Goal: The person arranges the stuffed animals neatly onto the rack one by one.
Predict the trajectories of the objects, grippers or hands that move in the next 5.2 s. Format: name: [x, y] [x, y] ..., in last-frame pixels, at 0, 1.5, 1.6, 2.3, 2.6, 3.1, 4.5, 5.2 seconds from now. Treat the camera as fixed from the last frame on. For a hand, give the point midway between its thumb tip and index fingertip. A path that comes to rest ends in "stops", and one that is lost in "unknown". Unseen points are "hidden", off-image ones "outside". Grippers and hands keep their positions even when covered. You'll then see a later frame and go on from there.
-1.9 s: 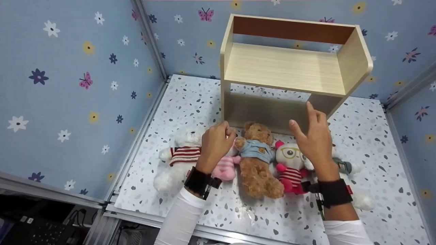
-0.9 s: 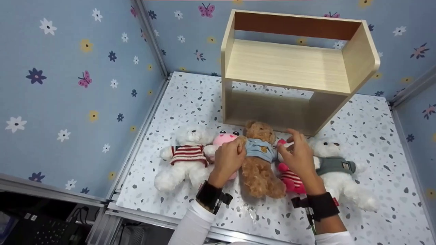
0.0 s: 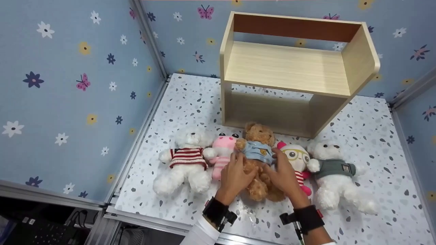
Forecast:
right hand: [263, 153] [257, 158] [257, 157] [255, 159] [255, 159] [255, 159] [256, 156] [256, 152]

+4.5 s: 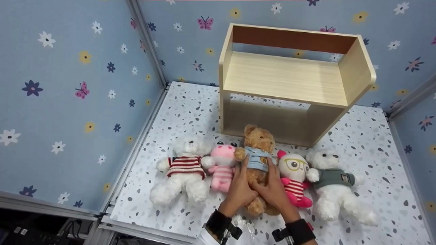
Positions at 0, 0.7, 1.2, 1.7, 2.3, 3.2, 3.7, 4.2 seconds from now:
brown teddy bear in blue shirt: [258, 163] [258, 158] [260, 156] [262, 155] [263, 154] [267, 149] [269, 147] [271, 146]
left hand: [245, 170] [245, 166] [249, 163] [250, 162] [250, 161] [253, 156] [253, 153] [254, 148]
right hand: [255, 165] [255, 162] [260, 159] [264, 158] [264, 157] [270, 152] [272, 151] [274, 148]

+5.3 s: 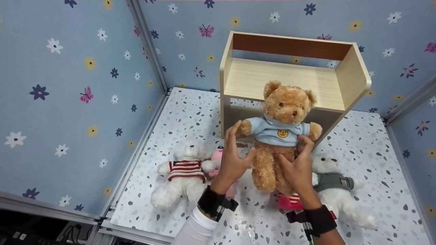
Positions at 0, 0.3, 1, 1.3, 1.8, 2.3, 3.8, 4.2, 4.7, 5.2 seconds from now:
brown teddy bear in blue shirt: [278, 138] [283, 135] [295, 119] [302, 107] [306, 94] [303, 83] [290, 64] stops
left hand: [243, 132] [234, 120] [217, 83] [218, 75] [220, 68] stops
right hand: [283, 142] [288, 139] [300, 123] [307, 112] [311, 99] [307, 87] [296, 69] [295, 66] stops

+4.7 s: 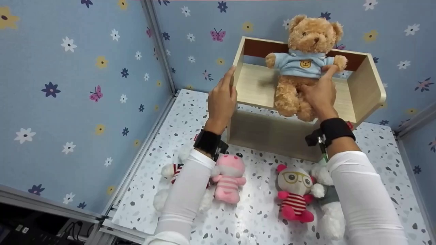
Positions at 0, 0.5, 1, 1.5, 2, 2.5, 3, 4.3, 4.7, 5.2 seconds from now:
left hand: [229, 74] [229, 73] [229, 73] [228, 74] [229, 74] [229, 73] [229, 75] [240, 157] [238, 173] [232, 180]
right hand: [308, 74] [308, 72] [308, 73] [310, 74] [314, 79] [317, 93] [310, 118] [276, 172] [267, 181] [256, 185]

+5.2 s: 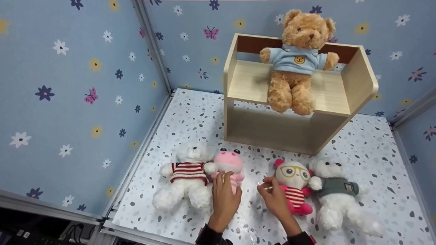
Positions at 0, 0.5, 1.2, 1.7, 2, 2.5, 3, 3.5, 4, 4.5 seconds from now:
pink plush with big eyes and striped shirt: [228, 171] [228, 171] [227, 172] [226, 171] [226, 170] [227, 172] [230, 173] [234, 174] [241, 174] [244, 175]
left hand: [230, 176] [225, 177] [222, 177] [221, 175] [221, 175] [222, 177] [223, 178] [225, 180] [228, 183] [229, 183]
right hand: [254, 181] [249, 179] [245, 177] [241, 178] [238, 179] [235, 182] [236, 183] [240, 185] [244, 187] [245, 187]

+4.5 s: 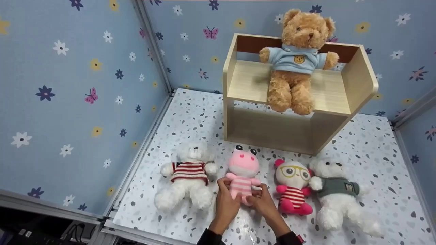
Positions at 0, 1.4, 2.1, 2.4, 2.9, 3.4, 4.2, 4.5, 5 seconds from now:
pink plush with big eyes and striped shirt: [243, 175] [250, 179] [251, 179] [253, 179] [256, 180] [259, 179] [264, 178] [266, 178] [270, 175]
left hand: [229, 183] [237, 185] [237, 186] [239, 185] [242, 186] [245, 186] [250, 183] [252, 182] [255, 178]
right hand: [245, 187] [248, 185] [248, 185] [248, 186] [249, 185] [252, 181] [257, 180] [260, 179] [266, 173]

